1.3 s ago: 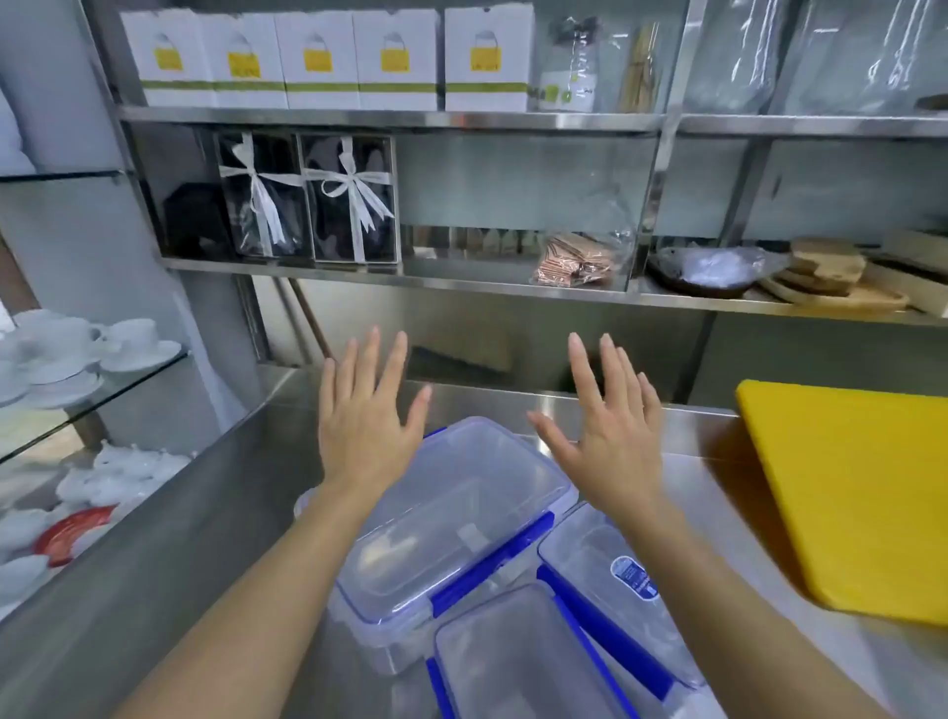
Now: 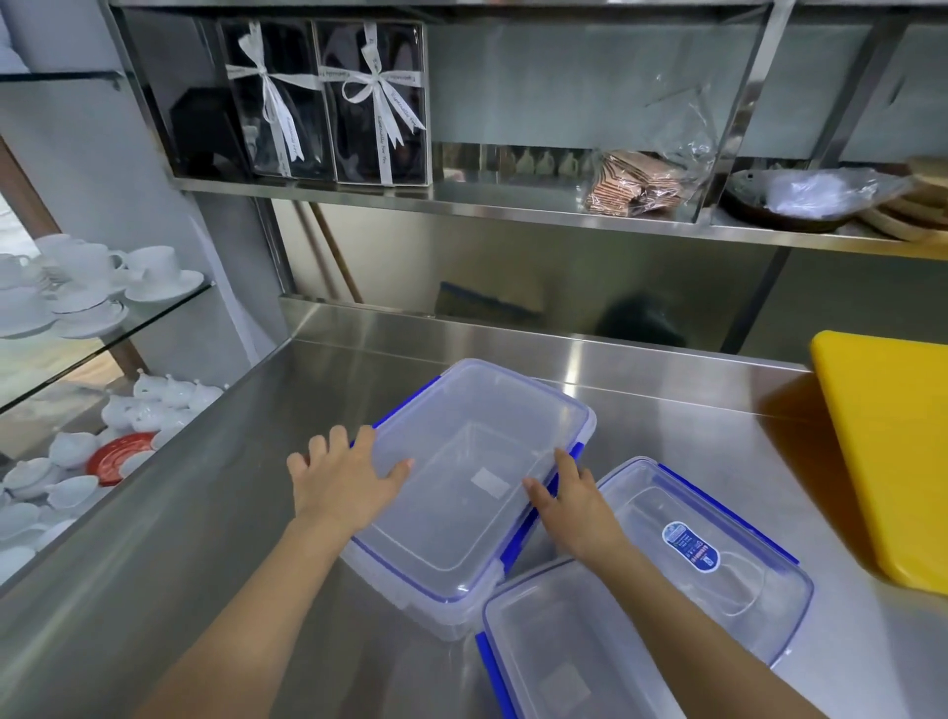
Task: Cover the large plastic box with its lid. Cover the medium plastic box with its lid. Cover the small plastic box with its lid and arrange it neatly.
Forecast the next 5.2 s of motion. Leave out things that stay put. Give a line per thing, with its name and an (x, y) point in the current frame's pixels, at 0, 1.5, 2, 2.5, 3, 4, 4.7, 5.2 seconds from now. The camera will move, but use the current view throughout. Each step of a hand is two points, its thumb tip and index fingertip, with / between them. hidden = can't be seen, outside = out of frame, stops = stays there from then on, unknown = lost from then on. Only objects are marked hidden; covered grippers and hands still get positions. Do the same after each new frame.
large clear lidded plastic box: (462, 486) (441, 400) stops
small clear lidded box with blue label: (692, 556) (692, 556) (692, 556) (679, 557) (652, 512) (613, 416) stops
medium clear lidded plastic box: (570, 660) (570, 660) (570, 660) (570, 660) (570, 660) (570, 660) (570, 660) outside
left hand: (408, 454)/(371, 435) (405, 492)/(392, 453) (434, 477)/(410, 427) (625, 543)/(600, 549) (654, 569)/(592, 478) (613, 504)/(588, 427) (608, 473)/(594, 432) (545, 615)/(514, 514)
right hand: (528, 472)/(554, 442) (482, 469)/(485, 416) (521, 477)/(535, 420) (672, 543)/(698, 480) (660, 519)/(702, 512) (635, 469)/(645, 427) (622, 465)/(646, 420) (588, 634)/(582, 606)

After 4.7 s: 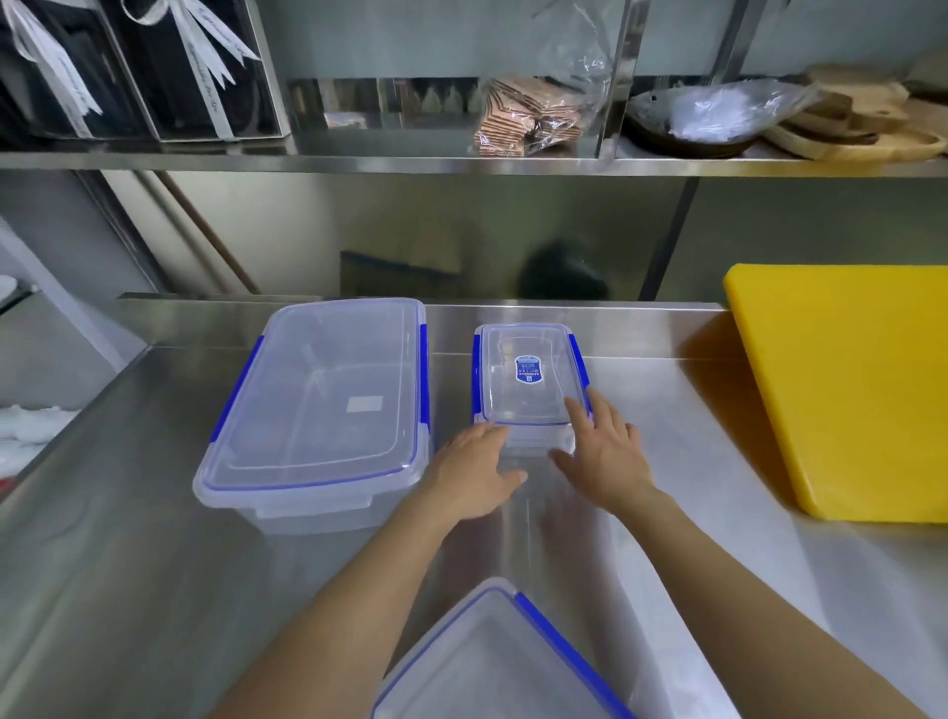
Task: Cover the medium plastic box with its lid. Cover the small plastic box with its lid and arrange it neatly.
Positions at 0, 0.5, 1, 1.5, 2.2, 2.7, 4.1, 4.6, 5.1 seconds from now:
medium clear lidded plastic box: (496, 667) outside (563, 696) (650, 611) (685, 508) (673, 406) (707, 391) stops
left hand: (528, 465)/(510, 418) (460, 668)/(424, 537) (469, 615)/(425, 549) outside/(579, 567) (688, 608)/(653, 505) (655, 488)/(656, 428) (563, 395)/(516, 353) (551, 409)/(509, 368) (347, 404)/(303, 380)
right hand: (545, 448)/(566, 394) (510, 682)/(507, 636) (554, 617)/(565, 584) (663, 637)/(685, 519) (717, 621)/(738, 498) (705, 465)/(716, 413) (595, 421)/(610, 371) (550, 423)/(563, 380) (398, 441)/(432, 395)

